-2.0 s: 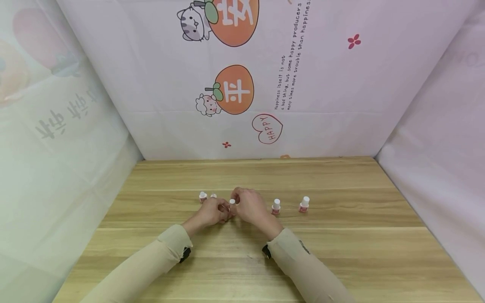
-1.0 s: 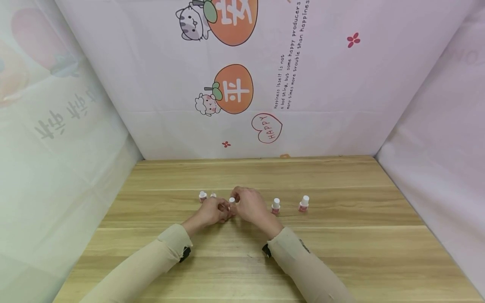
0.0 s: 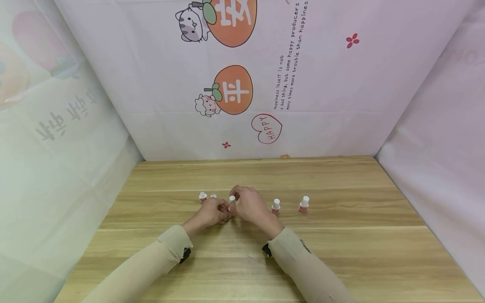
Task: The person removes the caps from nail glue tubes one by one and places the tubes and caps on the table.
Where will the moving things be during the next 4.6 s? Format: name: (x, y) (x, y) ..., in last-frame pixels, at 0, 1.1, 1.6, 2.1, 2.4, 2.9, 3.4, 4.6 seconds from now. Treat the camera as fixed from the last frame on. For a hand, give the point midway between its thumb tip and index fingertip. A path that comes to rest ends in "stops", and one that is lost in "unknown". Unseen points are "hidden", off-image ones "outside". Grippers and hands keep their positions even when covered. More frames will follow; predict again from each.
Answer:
small pink nail glue tube: (231, 210) (233, 210) (235, 208) (238, 205) (239, 203) (241, 200) (242, 197) (242, 196)
white glue cap with brush: (232, 199) (243, 190) (249, 188) (253, 191) (255, 191) (257, 191) (257, 193) (247, 196)
left hand: (234, 214) (234, 213) (237, 211) (240, 209) (243, 207) (244, 204) (246, 200) (241, 205)
right hand: (236, 201) (245, 192) (251, 190) (255, 191) (257, 191) (257, 191) (259, 192) (247, 196)

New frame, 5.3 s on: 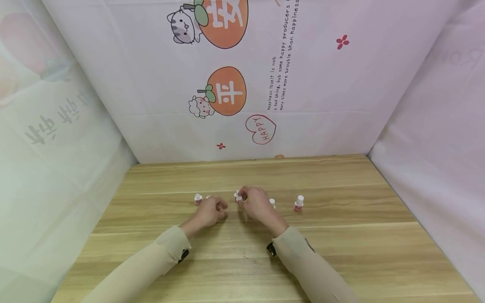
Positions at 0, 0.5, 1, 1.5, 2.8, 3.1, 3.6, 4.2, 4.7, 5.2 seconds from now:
left hand: (231, 212) (224, 215) (219, 217) (220, 217) (226, 218) (227, 218) (230, 219) (231, 218) (236, 219) (239, 220)
right hand: (242, 200) (242, 203) (243, 205) (243, 206) (248, 209) (250, 210) (257, 207) (273, 202) (276, 200) (274, 204)

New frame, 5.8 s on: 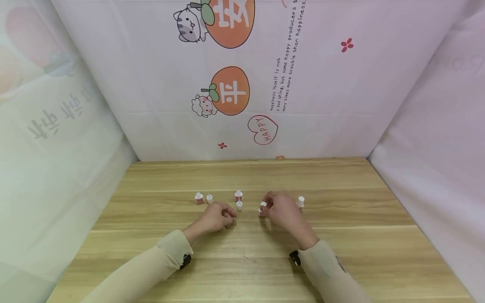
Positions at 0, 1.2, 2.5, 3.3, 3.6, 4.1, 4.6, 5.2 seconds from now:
small pink nail glue tube: (261, 212) (246, 217) (242, 217) stops
white glue cap with brush: (263, 205) (247, 208) stops
right hand: (267, 207) (251, 211) stops

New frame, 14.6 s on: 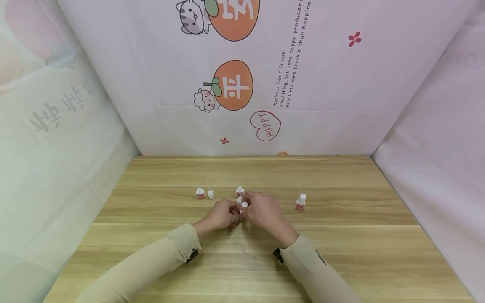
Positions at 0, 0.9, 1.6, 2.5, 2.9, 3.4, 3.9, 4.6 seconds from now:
small pink nail glue tube: (242, 214) (242, 214) (243, 215) (235, 212) (230, 209) (229, 205) stops
white glue cap with brush: (245, 205) (244, 204) (247, 199) (254, 193) (257, 193) (260, 190) (258, 190) (255, 190)
left hand: (244, 217) (245, 216) (243, 216) (235, 216) (233, 213) (231, 209) (232, 206) (233, 205)
right hand: (248, 208) (249, 208) (248, 200) (254, 195) (258, 194) stops

